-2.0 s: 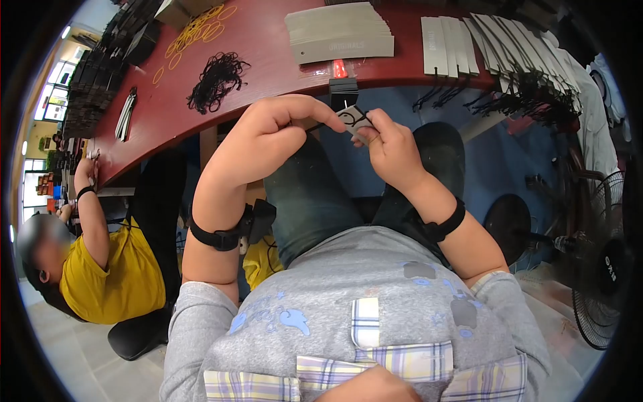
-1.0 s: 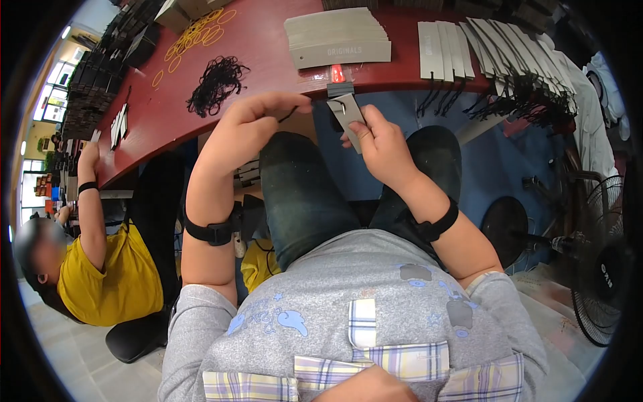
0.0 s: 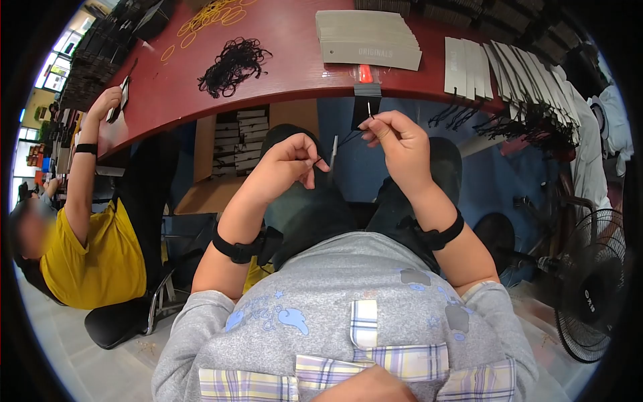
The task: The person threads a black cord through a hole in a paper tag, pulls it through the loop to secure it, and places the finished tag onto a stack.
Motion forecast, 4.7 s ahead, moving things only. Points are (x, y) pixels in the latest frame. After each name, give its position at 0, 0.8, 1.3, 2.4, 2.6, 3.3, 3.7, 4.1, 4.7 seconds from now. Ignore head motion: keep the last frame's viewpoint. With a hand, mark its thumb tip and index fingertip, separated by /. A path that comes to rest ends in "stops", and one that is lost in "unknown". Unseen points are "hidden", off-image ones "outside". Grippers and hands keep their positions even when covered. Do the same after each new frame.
grey paper tag: (334, 154) (337, 151) (343, 156) (469, 50) (462, 63) (457, 63) stops
black cord loop: (345, 141) (340, 113) (372, 140) (495, 105) (481, 101) hidden hidden hidden hidden
grey paper tag: hidden hidden hidden (371, 55) (371, 55) (361, 53) (364, 51) (377, 82) (372, 129)
black cord loop: hidden hidden hidden hidden hidden (262, 50) (281, 89) (300, 115) (376, 128)
left hand: (309, 164)/(317, 156) (337, 126)/(339, 102) (349, 173)/(355, 141) (276, 56)/(272, 44) (258, 48)/(256, 43) (252, 14)/(262, 24) (275, 73)/(299, 65) (302, 133)/(317, 106) (380, 145)/(373, 120)
right hand: (371, 121)/(365, 124) (350, 127)/(339, 120) (390, 114)/(382, 106) (500, 90)/(483, 99) (484, 101)/(475, 120) (377, 64)/(372, 40) (382, 62)/(376, 45) (394, 92)/(397, 86) (377, 139)/(383, 133)

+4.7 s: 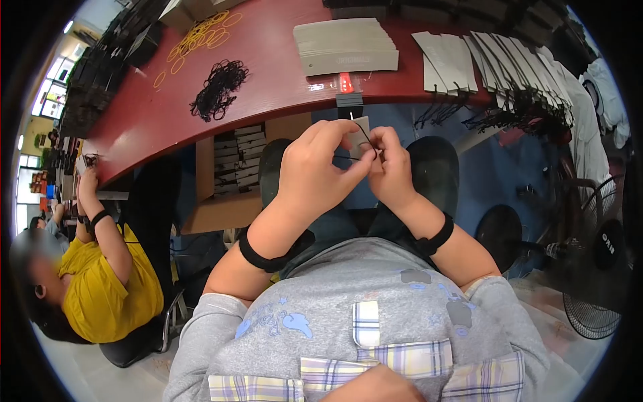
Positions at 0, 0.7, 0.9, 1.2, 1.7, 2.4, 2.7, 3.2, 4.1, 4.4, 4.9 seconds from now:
grey paper tag: (360, 137) (356, 131) (352, 123) (353, 122) (357, 117) (339, 166) (335, 166) (346, 152) (339, 172) (329, 164) (334, 175)
black cord loop: (362, 136) (360, 133) (358, 124) (344, 129) (339, 141) (343, 155) (342, 158) (352, 144) (360, 151) (356, 160) (348, 172)
left hand: (366, 153)/(355, 129) (358, 143)/(349, 122) (357, 137)/(350, 116) (330, 136)/(323, 127) (326, 163)/(325, 160) (339, 178)/(342, 176) (325, 171)/(332, 169) (312, 163)/(317, 154) (349, 190)/(349, 157) (344, 186)/(340, 147) (347, 196)/(345, 157)
right hand: (366, 146)/(371, 139) (365, 147)/(366, 135) (360, 138)/(366, 131) (350, 135)/(370, 118) (361, 122)/(378, 118) (348, 137)/(347, 141) (360, 132)/(359, 140) (389, 122)/(370, 101) (375, 122)/(366, 120) (370, 144)/(371, 154) (350, 161)/(379, 174)

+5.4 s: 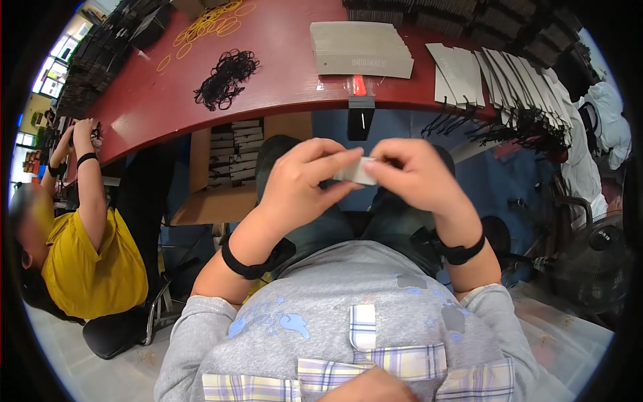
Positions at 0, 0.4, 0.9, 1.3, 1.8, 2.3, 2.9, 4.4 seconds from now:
grey paper tag: (356, 171) (491, 75) hidden hidden hidden hidden hidden hidden
black cord loop: (445, 135) (498, 113) hidden hidden hidden hidden hidden hidden
grey paper tag: (364, 65) (364, 65) (359, 63) (360, 59) (368, 146) (363, 120) (363, 122) (343, 169)
black cord loop: hidden hidden (254, 24) (275, 50) (298, 78) (378, 141) (336, 138) (359, 156)
black cord loop: hidden hidden (276, 9) (295, 98) stops
left hand: (348, 182)/(356, 150) (251, 81)/(246, 69) outside (268, 12)/(271, 27) (278, 100)/(311, 76) (369, 152)/(365, 145) (319, 158)/(315, 150) (334, 175)/(336, 177)
right hand: (367, 168)/(373, 172) (500, 93)/(491, 108) (375, 72)/(370, 50) (382, 70)/(381, 55) (371, 152)/(375, 147) (366, 148)/(372, 145) (353, 127)/(377, 115) (395, 129)/(376, 126)

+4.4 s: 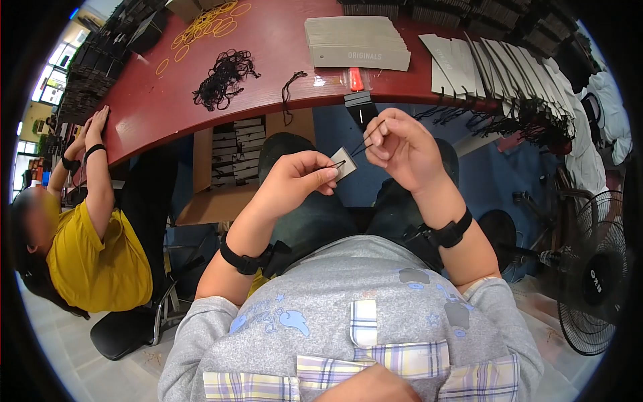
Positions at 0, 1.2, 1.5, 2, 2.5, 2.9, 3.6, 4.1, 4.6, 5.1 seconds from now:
grey paper tag: (342, 164) (346, 172) (339, 163) (342, 171) (346, 166) (368, 149) hidden hidden hidden hidden
black cord loop: (357, 151) (357, 154) (364, 144) (366, 164) (376, 163) (408, 151) hidden hidden hidden hidden
grey paper tag: (362, 57) (362, 57) (362, 57) (362, 57) (362, 57) (362, 57) (356, 54) (375, 79) (362, 142) (361, 135)
black cord loop: (287, 94) (287, 94) (287, 94) (287, 94) (287, 94) (287, 94) (293, 111) (292, 107) (350, 139) (366, 131)
left hand: (333, 170)/(336, 172) (349, 187)/(352, 150) (349, 181)/(353, 143) (342, 190)/(353, 153) (350, 184)/(362, 149) (345, 161)/(341, 126) (280, 85)/(289, 73) (275, 106)/(284, 86) (348, 149)/(356, 132) (361, 105)/(370, 94)
right hand: (392, 122)/(373, 119) (355, 146)/(344, 145) (376, 141)/(369, 141) (431, 115)/(415, 116) (437, 125)/(420, 123) (411, 144)/(408, 147) (384, 67)/(378, 46) (392, 98)/(405, 94) (364, 154)/(368, 145) (364, 144)/(367, 142)

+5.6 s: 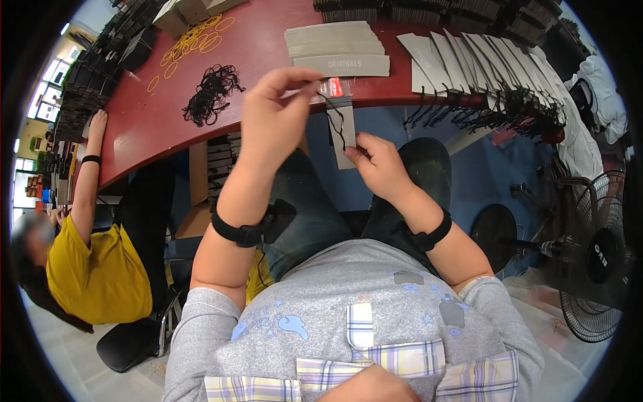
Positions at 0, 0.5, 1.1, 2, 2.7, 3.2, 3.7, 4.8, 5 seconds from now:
grey paper tag: (343, 137) (345, 120) (344, 120) (329, 157) (322, 167) (316, 176) (316, 177) (357, 144) (368, 103)
black cord loop: (335, 116) (320, 129) (327, 141) (328, 160) (321, 164) (322, 153) (338, 173) (384, 147) hidden
left hand: (313, 86)/(315, 75) (263, 154)/(270, 149) (287, 178)/(295, 172) (302, 195)/(307, 190) (309, 153)/(315, 147) (331, 186)/(327, 152) (329, 194)/(333, 158) (348, 163)/(362, 139) (308, 114)/(303, 89)
right hand: (348, 151)/(352, 148) (340, 127)/(359, 113) (360, 125)/(369, 119) (343, 139)/(339, 136) (326, 163)/(312, 147) (337, 148)/(317, 143) (353, 161)/(360, 179) (400, 148)/(402, 165) (433, 114)/(424, 125)

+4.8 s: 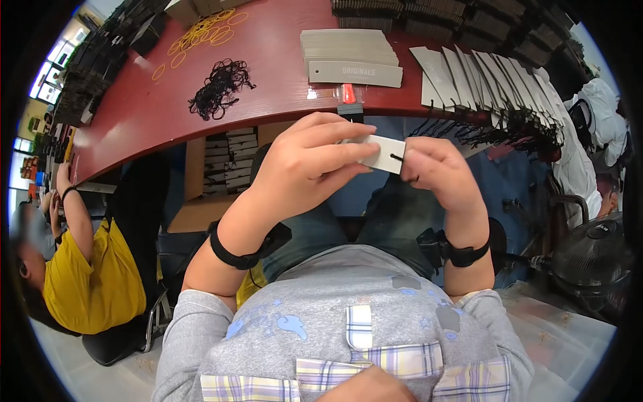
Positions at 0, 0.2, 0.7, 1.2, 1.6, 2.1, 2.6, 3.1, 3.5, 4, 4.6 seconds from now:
grey paper tag: (376, 153) (388, 115) hidden hidden hidden hidden hidden hidden hidden hidden hidden
grey paper tag: (356, 73) (356, 73) (356, 73) (351, 70) (349, 68) (326, 83) (306, 124) (292, 113) (281, 108) (285, 127) (354, 153)
black cord loop: hidden hidden hidden hidden hidden hidden hidden (232, 86) (276, 65) (206, 105) (311, 134)
left hand: (358, 170)/(375, 148) (322, 118)/(321, 93) (278, 123)/(276, 99) (235, 108)/(241, 103) (265, 69)/(259, 51) (230, 94)/(226, 104) (278, 66)/(270, 87) (229, 59)/(228, 74) (275, 55)/(283, 76) (213, 50)/(232, 63) (308, 134)/(320, 148)
right hand: (410, 159)/(410, 175) (443, 129)/(433, 139) (455, 96)/(462, 89) (369, 82)/(367, 64) (370, 81)/(368, 63) (349, 94)/(336, 84) (307, 131)/(317, 124) (300, 129)/(311, 126) (289, 127)/(301, 122) (292, 135)/(296, 116) (362, 157)/(356, 152)

